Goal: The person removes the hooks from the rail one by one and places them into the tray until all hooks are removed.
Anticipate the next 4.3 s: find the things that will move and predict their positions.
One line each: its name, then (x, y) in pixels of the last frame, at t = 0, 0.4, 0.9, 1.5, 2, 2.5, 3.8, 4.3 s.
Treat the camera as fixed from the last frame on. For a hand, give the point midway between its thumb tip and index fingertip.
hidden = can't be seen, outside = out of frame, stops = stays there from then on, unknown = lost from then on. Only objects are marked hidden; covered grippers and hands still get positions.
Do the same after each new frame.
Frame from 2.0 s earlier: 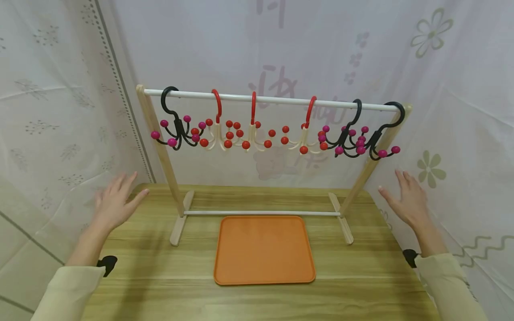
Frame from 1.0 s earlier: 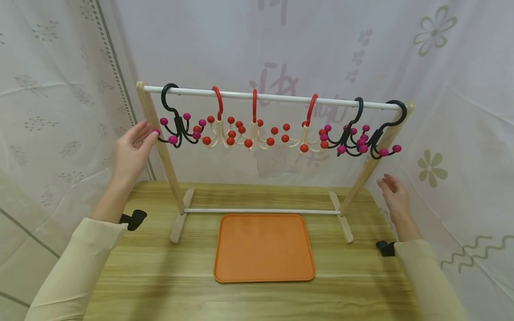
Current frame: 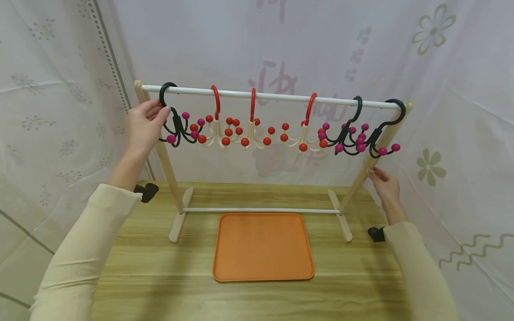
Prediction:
black multi-prong hook with pink tips: (177, 123) (177, 122) (176, 124) (171, 116) (170, 128) (178, 147) (221, 192) (232, 210)
left hand: (157, 102) (159, 99) (160, 97) (152, 85) (151, 101) (162, 125) (211, 179) (225, 200)

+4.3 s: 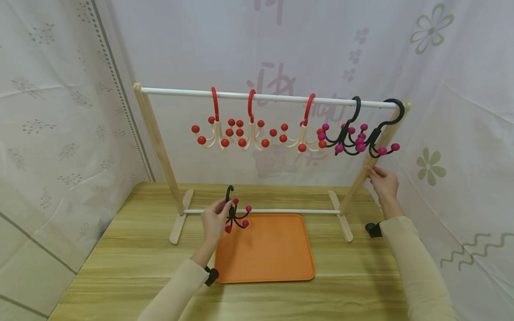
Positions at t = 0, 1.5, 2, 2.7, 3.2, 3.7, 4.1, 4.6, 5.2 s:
black multi-prong hook with pink tips: (232, 211) (238, 227) stops
left hand: (224, 201) (232, 221) (227, 212) (201, 156) (201, 124) (211, 110) (217, 105) (213, 105) (204, 102)

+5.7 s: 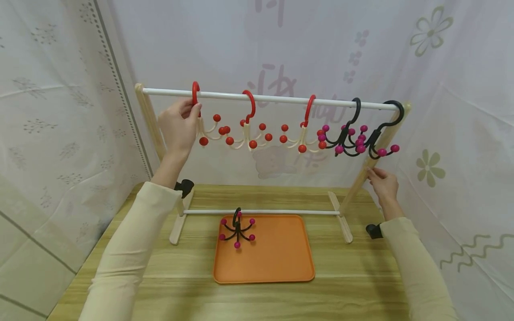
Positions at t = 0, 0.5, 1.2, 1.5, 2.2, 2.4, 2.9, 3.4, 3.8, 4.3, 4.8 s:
red and cream multi-prong hook: (200, 125) (193, 123) (199, 151) (210, 165) (241, 192) (251, 199) (266, 217) (267, 220) (268, 225) stops
left hand: (192, 100) (181, 99) (190, 131) (203, 148) (236, 178) (247, 186) (263, 203) (264, 208) (266, 216) (267, 222) (266, 222)

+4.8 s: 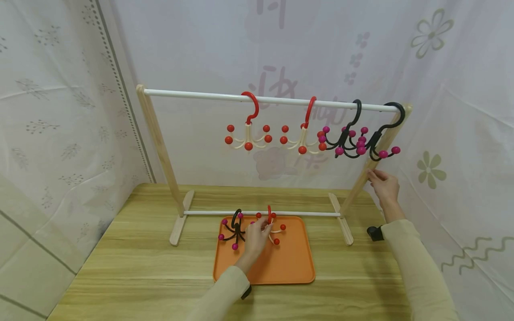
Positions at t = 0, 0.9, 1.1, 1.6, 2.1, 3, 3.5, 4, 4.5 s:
left hand: (267, 224) (234, 166) (216, 152) (171, 130) (147, 130) (155, 153) stops
right hand: (365, 171) (365, 171) (366, 170) (366, 169) (366, 169) (366, 170) (360, 184) (328, 179) (312, 152)

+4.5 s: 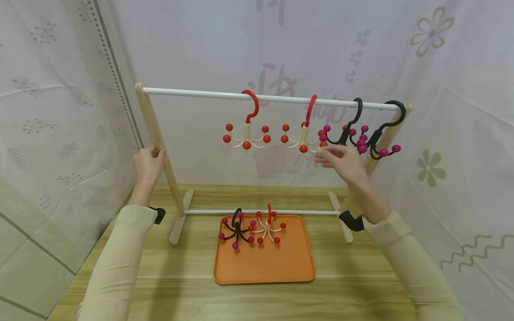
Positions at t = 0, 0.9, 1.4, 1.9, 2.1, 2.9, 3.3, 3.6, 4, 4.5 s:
red and cream multi-prong hook: (247, 129) (247, 129) (247, 129) (248, 130) (248, 130) (250, 124) (250, 136) (251, 147) (256, 164) (268, 180)
right hand: (313, 151) (286, 123) (261, 113) (249, 110) (248, 108) (253, 101) (251, 114) (252, 127) (257, 148) (269, 166)

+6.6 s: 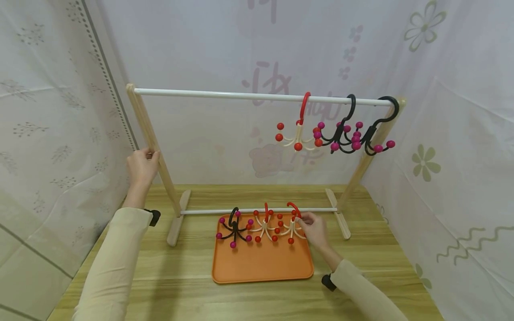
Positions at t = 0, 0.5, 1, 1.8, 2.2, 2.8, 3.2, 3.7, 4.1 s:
red and cream multi-prong hook: (299, 130) (299, 130) (299, 130) (299, 130) (299, 130) (300, 130) (298, 130) (289, 126) (277, 147)
right hand: (291, 219) (288, 223) (291, 215) (311, 132) (298, 109) (296, 104) (297, 104) (291, 104) (278, 128)

